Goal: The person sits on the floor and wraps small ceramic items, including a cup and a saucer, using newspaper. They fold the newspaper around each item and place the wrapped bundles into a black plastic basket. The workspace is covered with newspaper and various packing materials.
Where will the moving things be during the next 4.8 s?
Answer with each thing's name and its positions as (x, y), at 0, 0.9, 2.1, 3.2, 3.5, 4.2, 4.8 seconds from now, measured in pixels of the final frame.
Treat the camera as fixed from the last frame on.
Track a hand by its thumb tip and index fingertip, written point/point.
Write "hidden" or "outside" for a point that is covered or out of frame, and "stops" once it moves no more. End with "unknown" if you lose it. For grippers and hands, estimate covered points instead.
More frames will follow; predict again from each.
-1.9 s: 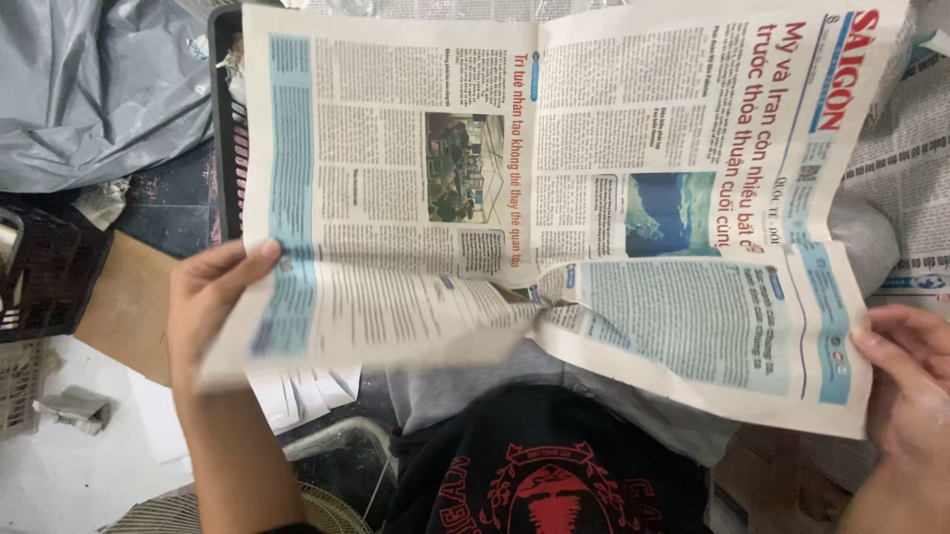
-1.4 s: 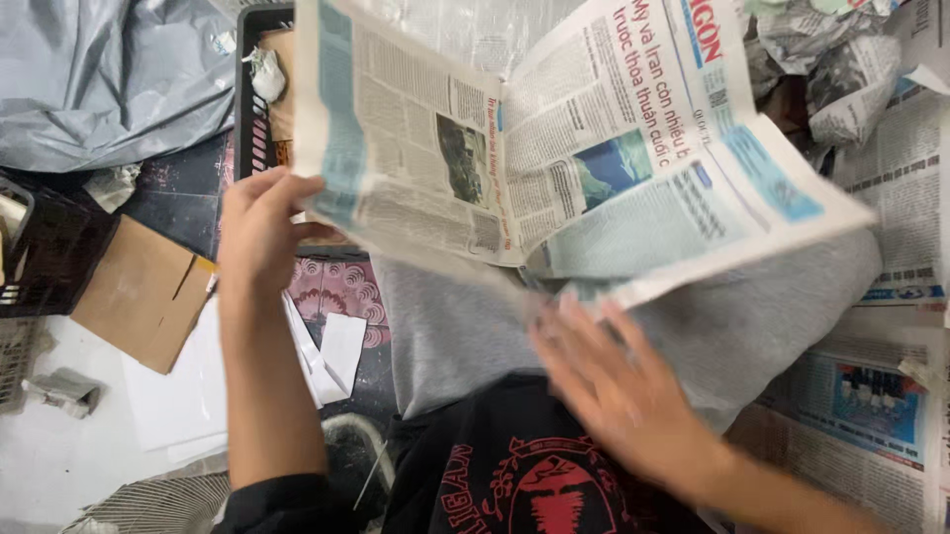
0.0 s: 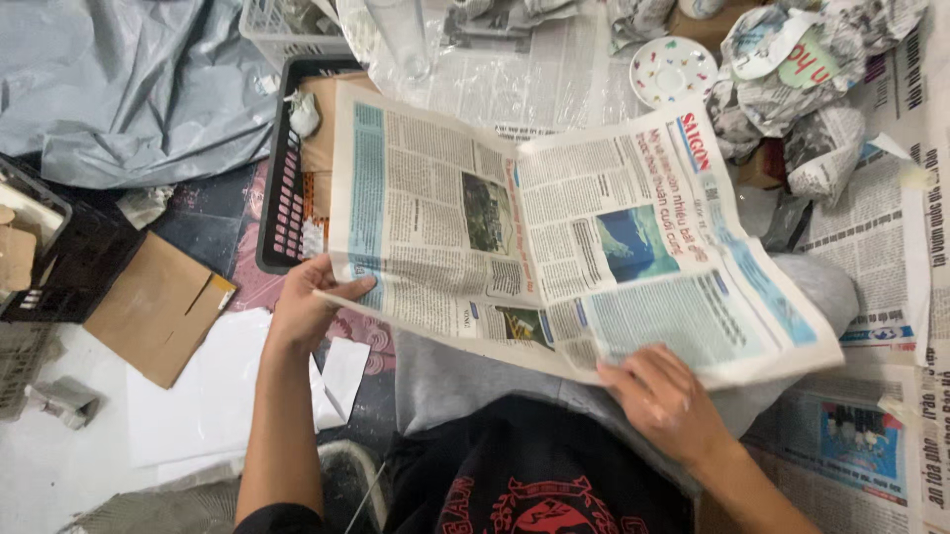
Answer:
Sai Gon newspaper sheet: (557, 245) (506, 261) (556, 327) (580, 302) (582, 299) (576, 293) (579, 292)
left hand: (371, 285)/(372, 265) (254, 332)/(274, 273) (397, 250)/(345, 192) (568, 204)/(567, 166) (567, 200)/(565, 161) stops
right hand: (618, 388)/(605, 369) (779, 275)/(772, 258) (607, 185)/(619, 181) (585, 171)/(587, 164) (579, 170)/(583, 169) (578, 168)/(582, 165) (582, 183)/(583, 178)

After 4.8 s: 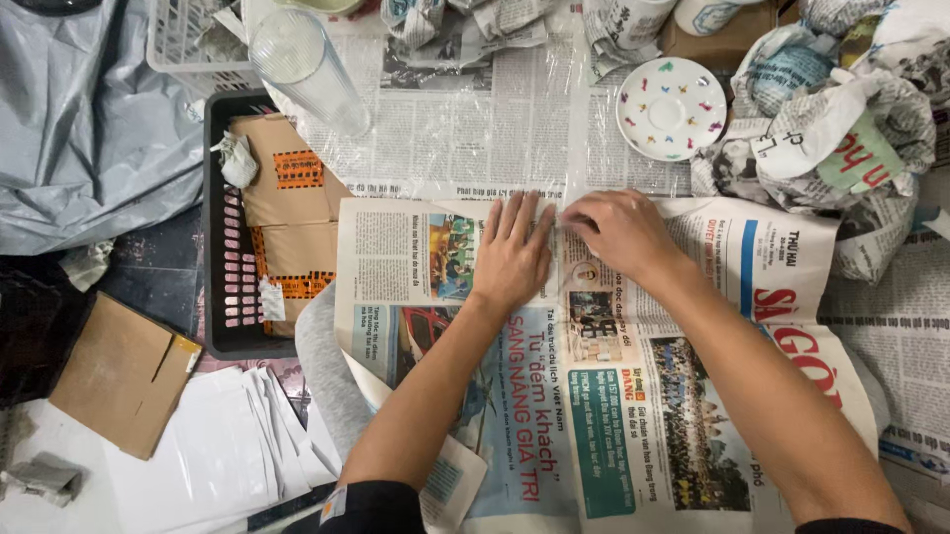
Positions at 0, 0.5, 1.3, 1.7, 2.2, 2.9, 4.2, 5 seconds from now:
Sai Gon newspaper sheet: (572, 356) (571, 360) (571, 362) (565, 320) stops
left hand: (544, 244)/(548, 204) (546, 248)/(550, 204) (552, 271)/(554, 234) (547, 241)/(555, 196) (546, 245)/(553, 202) (533, 272)/(539, 210) (546, 282)/(548, 236) (553, 304)/(548, 250)
right hand: (568, 228)/(569, 219) (581, 241)/(568, 238) (576, 243)/(576, 235) (574, 208)/(577, 198) (582, 233)/(573, 223) (572, 222)/(573, 206) (565, 246)/(567, 226) (578, 245)/(577, 235)

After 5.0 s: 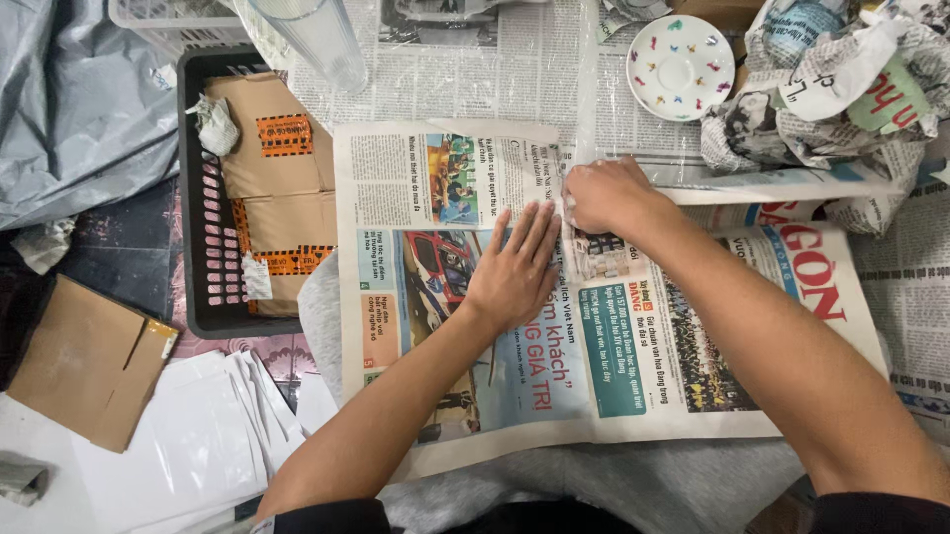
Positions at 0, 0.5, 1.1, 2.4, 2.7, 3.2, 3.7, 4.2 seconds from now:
left hand: (557, 269)/(552, 215) (554, 268)/(555, 215) (549, 277)/(555, 224) (545, 276)/(549, 228) (545, 278)/(549, 230) (544, 272)/(547, 223) (537, 285)/(548, 243) (549, 292)/(549, 243)
right hand: (579, 212)/(577, 203) (577, 250)/(579, 203) (575, 256)/(588, 238) (569, 236)/(567, 231) (570, 242)/(567, 241) (569, 258)/(573, 242) (580, 258)/(579, 240) (566, 257)/(569, 239)

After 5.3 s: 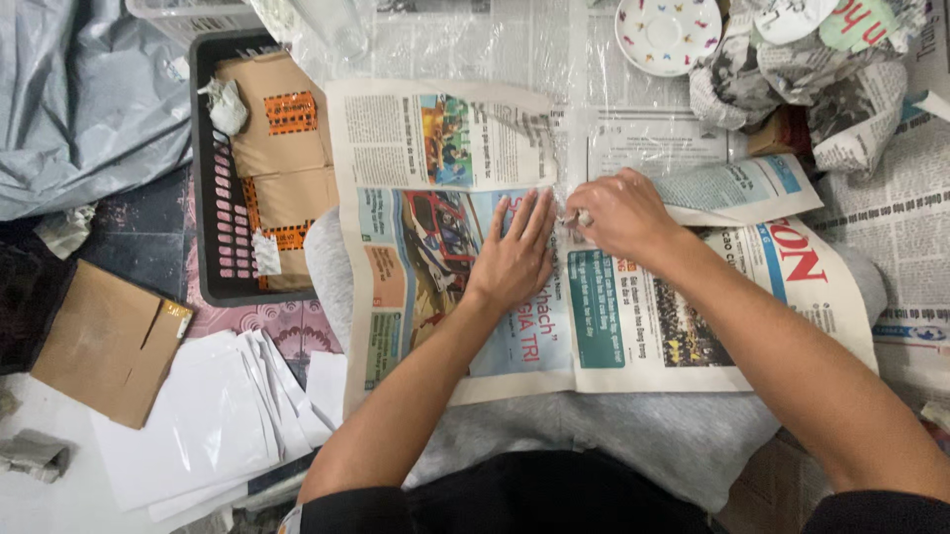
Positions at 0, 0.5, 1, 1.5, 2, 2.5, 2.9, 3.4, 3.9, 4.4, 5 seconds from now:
Sai Gon newspaper sheet: (560, 264) (560, 261) (561, 263) (560, 267) (561, 262) (561, 265) (562, 267) (563, 264) (566, 253) (562, 239) (561, 216)
left hand: (550, 253)/(550, 203) (544, 260)/(549, 217) (545, 256)/(550, 215) (548, 254)/(554, 212) (537, 256)/(545, 231) (535, 269)/(546, 237) (537, 275)/(536, 253) (535, 272)/(540, 243) (559, 282)/(551, 234) (550, 269)/(548, 219) (541, 273)/(552, 225)
right hand: (578, 228)/(574, 220) (565, 217)/(570, 201) (579, 225)/(573, 216) (572, 244)/(572, 232) (573, 226)/(579, 217) (574, 241)/(569, 235) (585, 261)/(579, 257) (599, 289)/(588, 277) (588, 236)/(582, 172) (586, 253)/(583, 230) (597, 222)/(579, 208)

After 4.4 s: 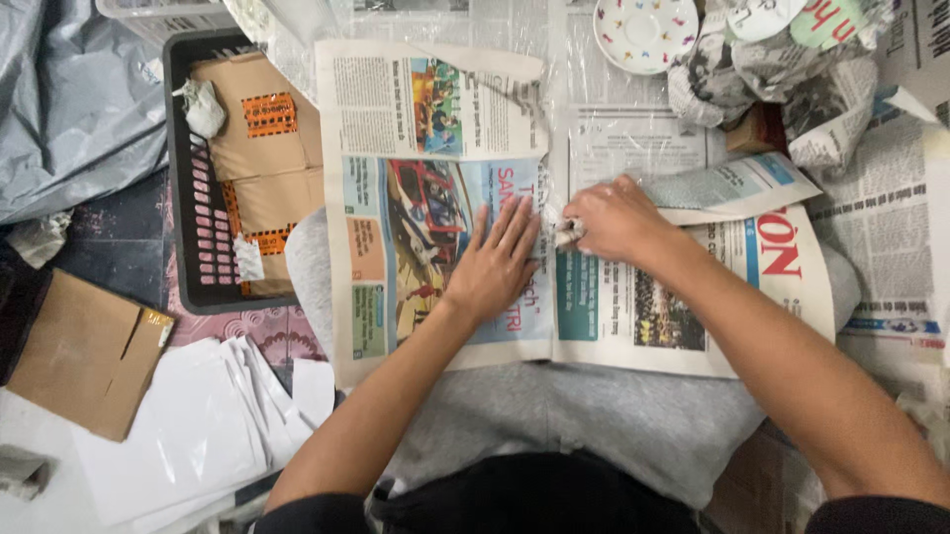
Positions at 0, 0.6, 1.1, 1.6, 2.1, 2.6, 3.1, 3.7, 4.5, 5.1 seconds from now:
Sai Gon newspaper sheet: (546, 237) (545, 215) (543, 212) (546, 210) (545, 210) (547, 211) (548, 216) (537, 181) (522, 164) (523, 167)
left hand: (535, 267)/(532, 218) (526, 271)/(536, 223) (527, 258)/(541, 215) (541, 266)/(543, 222) (543, 268)/(543, 224) (541, 264)/(544, 216) (543, 266)/(545, 216) (522, 220)/(540, 183) (521, 229)/(531, 192) (516, 232)/(533, 195)
right hand: (570, 250)/(567, 228) (580, 220)/(562, 207) (581, 223)/(568, 221) (560, 247)/(567, 221) (554, 261)/(575, 229) (561, 270)/(566, 236) (560, 274)/(563, 243) (557, 217)/(566, 185) (558, 198)/(550, 189) (548, 219)/(565, 191)

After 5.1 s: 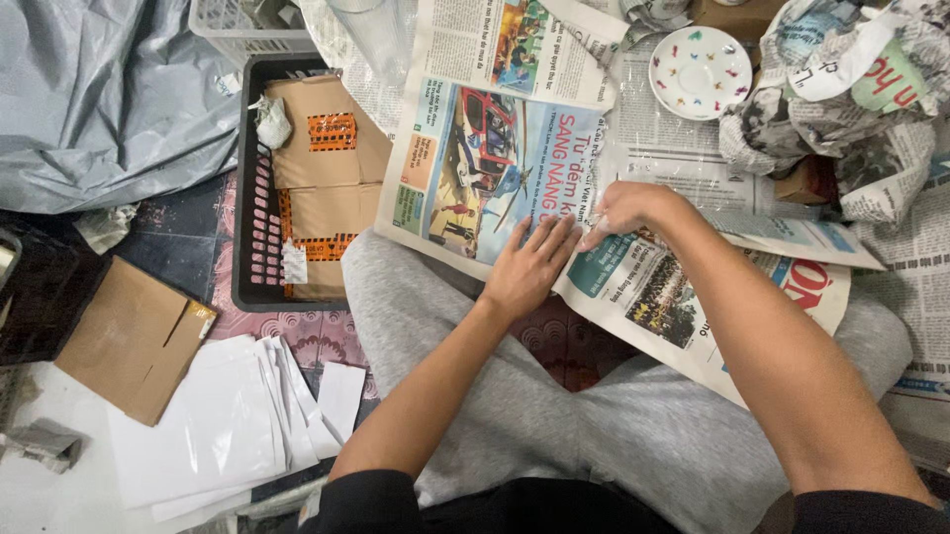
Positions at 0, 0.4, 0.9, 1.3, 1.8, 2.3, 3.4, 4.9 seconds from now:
Sai Gon newspaper sheet: (567, 200) (567, 202) (565, 199) (564, 199) (567, 201) (559, 206) (538, 201) (534, 153)
left hand: (555, 263)/(575, 228) (550, 268)/(576, 230) (552, 262)/(576, 227) (553, 265)/(578, 236) (567, 275)/(582, 239) (563, 279)/(576, 257) (554, 298)/(582, 261) (501, 260)/(501, 257)
right hand: (587, 253)/(605, 226) (583, 259)/(601, 234) (586, 259)/(597, 234) (587, 259)/(597, 231) (582, 284)/(599, 255) (586, 280)/(594, 254) (571, 299)/(584, 276) (717, 232)/(713, 215)

